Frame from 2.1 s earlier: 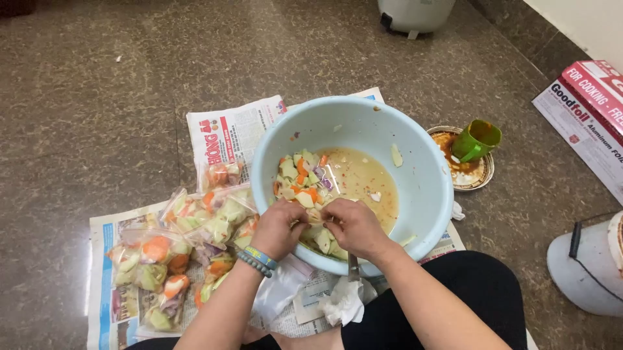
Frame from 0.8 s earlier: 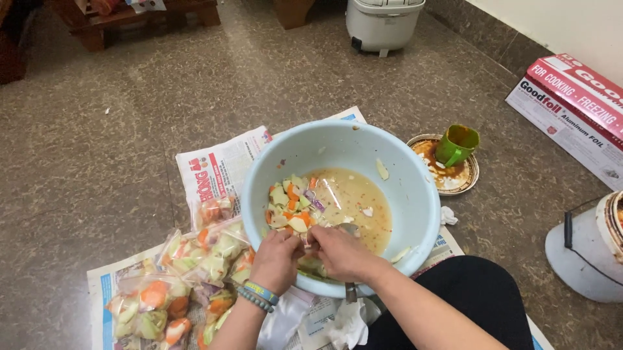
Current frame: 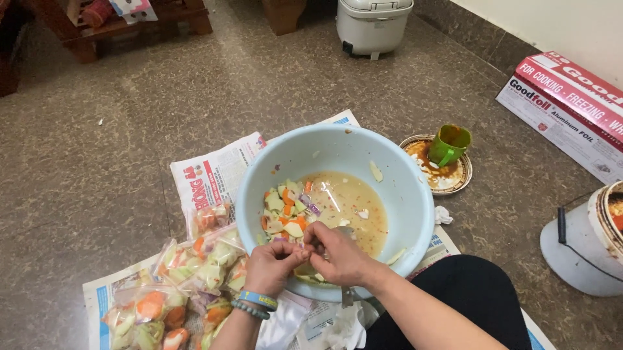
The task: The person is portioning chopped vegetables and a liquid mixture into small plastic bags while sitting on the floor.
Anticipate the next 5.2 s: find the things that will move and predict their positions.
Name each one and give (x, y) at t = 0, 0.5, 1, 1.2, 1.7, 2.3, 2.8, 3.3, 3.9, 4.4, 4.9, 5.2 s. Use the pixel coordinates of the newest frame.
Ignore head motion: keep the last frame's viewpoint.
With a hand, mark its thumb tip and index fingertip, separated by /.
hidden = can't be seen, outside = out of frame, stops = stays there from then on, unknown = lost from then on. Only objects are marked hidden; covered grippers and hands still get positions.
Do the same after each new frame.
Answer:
clear zip bag filled with vegetables: (306, 266) (304, 255) (297, 245) (298, 248) (313, 252) (312, 269) (309, 254) (313, 254) (320, 257) (215, 226) (195, 235) (218, 222)
left hand: (306, 255)/(302, 257) (287, 239)/(291, 245) (270, 227)/(277, 238) (267, 227)/(277, 242) (294, 245)/(292, 248) (314, 256)/(310, 260) (293, 241)/(291, 246) (284, 237)/(284, 245) (335, 287)/(328, 256) (226, 236)/(215, 230) (201, 258)/(168, 254) (243, 292)/(240, 306)
right hand: (309, 256)/(309, 247) (319, 248)/(317, 240) (317, 235)/(323, 225) (318, 241)/(322, 229) (336, 241)/(336, 230) (315, 260)/(315, 252) (333, 248)/(331, 238) (334, 249)/(339, 236) (341, 241)/(345, 227) (359, 192)/(364, 192) (346, 259)/(346, 257) (354, 347)/(335, 317)

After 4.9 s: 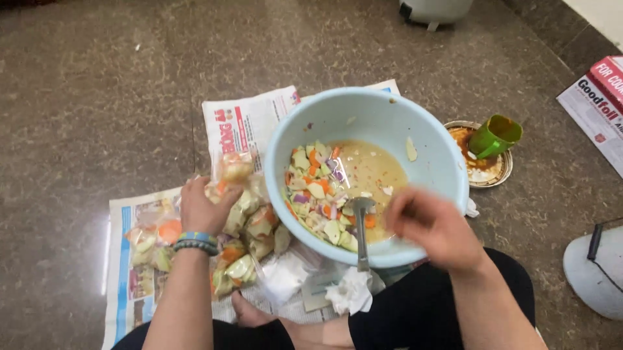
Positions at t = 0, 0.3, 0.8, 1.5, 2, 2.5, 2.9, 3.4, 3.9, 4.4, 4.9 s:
clear zip bag filled with vegetables: (235, 172) (260, 165) stops
small clear zip bag: hidden hidden hidden (326, 274) (332, 271) (330, 282) (329, 286) (328, 290) (329, 290) (325, 296) (327, 296)
left hand: (239, 194)/(209, 183) (271, 235)/(266, 246) (315, 261)/(311, 259) (319, 289)/(307, 281) (322, 285)/(318, 283) (334, 267)/(328, 273) (333, 265)/(328, 268) (335, 264)/(326, 264) (330, 272)/(324, 265) (331, 276)/(321, 273) (330, 281)/(327, 279)
right hand: (390, 224)/(391, 222) (365, 310)/(351, 279) (355, 297)/(353, 296) (337, 303)/(335, 300) (336, 296)/(332, 294) (338, 281)/(329, 275) (334, 278)/(329, 275) (335, 278)/(328, 270) (331, 284)/(327, 274) (331, 289)/(324, 277) (334, 289)/(328, 277)

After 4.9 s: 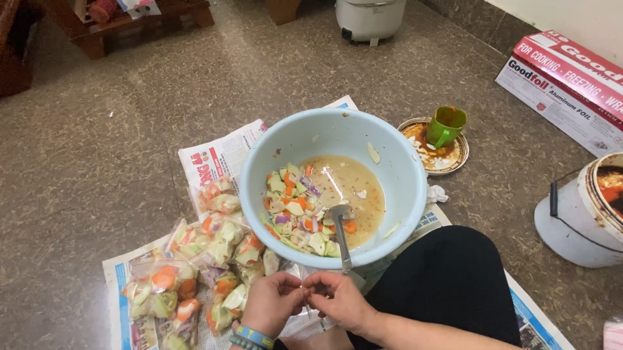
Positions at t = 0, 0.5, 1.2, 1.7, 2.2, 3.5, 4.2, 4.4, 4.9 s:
small clear zip bag: (306, 308) (312, 309) (306, 288) (302, 279) (298, 264) (267, 197) (282, 212) (293, 208) (294, 209)
large metal spoon: (341, 232) (341, 232) (341, 232) (341, 232) (341, 232) (371, 200) (346, 198) (355, 178) (311, 181)
left hand: (306, 293)/(303, 292) (304, 293)/(307, 300) (307, 300)/(309, 321) (297, 319)/(313, 310) (291, 258)/(291, 254) (262, 203)/(255, 203) (275, 206)/(272, 207) (289, 217)/(284, 215) (295, 217)/(290, 216)
right hand: (311, 300)/(303, 290) (316, 298)/(304, 290) (315, 297)/(307, 283) (321, 284)/(314, 275) (340, 245)/(329, 231) (373, 176)/(387, 190) (383, 175)/(376, 182) (404, 152)/(393, 164) (347, 170)/(343, 183)

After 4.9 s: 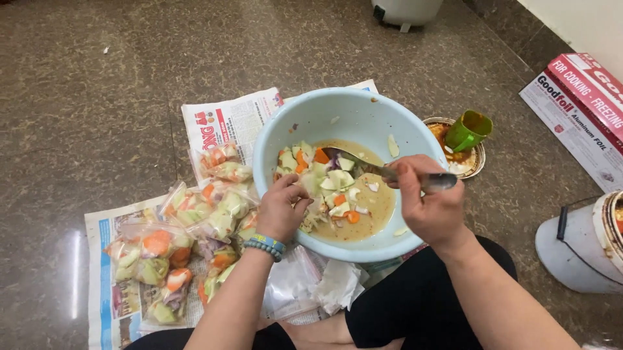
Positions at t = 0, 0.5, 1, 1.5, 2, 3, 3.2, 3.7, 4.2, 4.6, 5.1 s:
small clear zip bag: (311, 192) (311, 196) (296, 199) (308, 197) (299, 191) (303, 194) (302, 197) (302, 191) (299, 198) (301, 198) (300, 191)
large metal spoon: (375, 169) (352, 180) (402, 176) (356, 188) (385, 164) (360, 191) (373, 173) (371, 172) (373, 180) (372, 184) (357, 173)
left hand: (310, 201)/(305, 199) (308, 198)/(305, 197) (288, 189)/(285, 188) (296, 194)/(294, 190) (299, 194)/(295, 189) (300, 200)/(298, 198) stops
right hand: (399, 163)/(389, 176) (367, 188)/(360, 191) (409, 161)/(409, 166) (374, 170)/(364, 182) (432, 152)/(415, 162) (371, 198)/(365, 196) (389, 178)/(380, 180) (380, 163)/(376, 166) (387, 163)/(385, 168) (403, 164)/(393, 174) (393, 174)/(378, 181)

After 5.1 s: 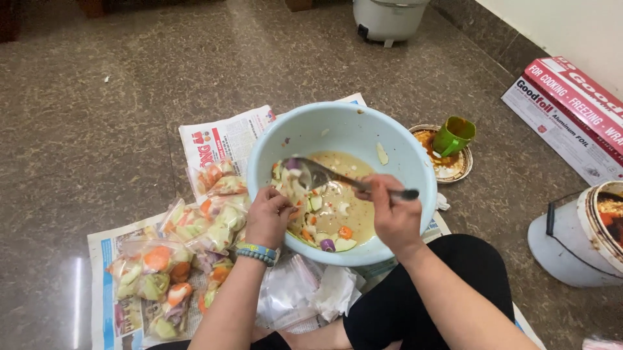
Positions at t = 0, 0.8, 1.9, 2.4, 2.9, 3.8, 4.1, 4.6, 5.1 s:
small clear zip bag: (294, 200) (299, 212) (303, 220) (300, 218) (301, 220) (302, 211) (300, 214) (303, 215) (299, 207)
large metal spoon: (341, 179) (365, 179) (339, 246) stops
left hand: (295, 209)/(289, 209) (289, 213)/(290, 211) (293, 217)/(294, 209) (292, 218)/(292, 216) (293, 217)/(295, 213) (296, 218)/(291, 213) (288, 207)/(283, 202) (292, 205)/(287, 208) (279, 198)/(282, 196)
right hand: (375, 178)/(363, 185) (382, 189)/(377, 188) (313, 216)/(296, 208) (310, 206)/(295, 197) (317, 223)/(297, 212) (313, 218)/(306, 215) (315, 209)/(314, 212) (323, 202)/(320, 204) (311, 187)/(310, 188)

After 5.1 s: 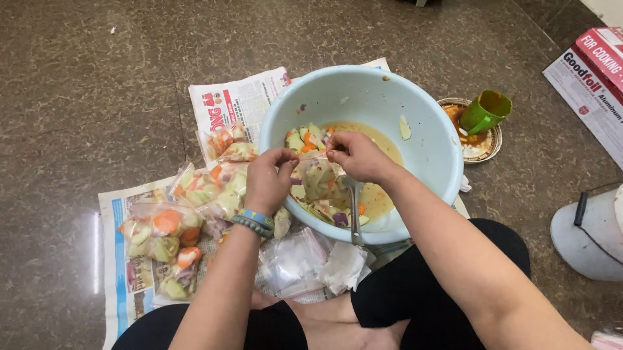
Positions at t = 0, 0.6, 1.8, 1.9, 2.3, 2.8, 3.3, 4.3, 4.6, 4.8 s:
small clear zip bag: (316, 177) (324, 198) (326, 194) (326, 196) (327, 195) (332, 194) (336, 201) (341, 205) stops
large metal spoon: (353, 206) (353, 206) (387, 157) (392, 148) (385, 139) (394, 167) (414, 153) (415, 159) stops
left hand: (296, 166)/(299, 164) (309, 188)/(312, 192) (317, 193)/(315, 189) (318, 193)/(317, 189) (322, 190)/(320, 189) (321, 195)/(324, 191) (328, 196)/(328, 194) (327, 199)/(331, 201) (335, 204)/(332, 206) (330, 203)/(335, 195)
right hand: (331, 156)/(329, 157) (334, 189)/(328, 179) (410, 130)/(408, 139) (420, 118)/(413, 129) (406, 118)/(396, 131) (406, 145)/(404, 155) (411, 162)/(407, 173) (359, 204)/(353, 196) (349, 206)/(345, 197) (354, 205)/(349, 196)

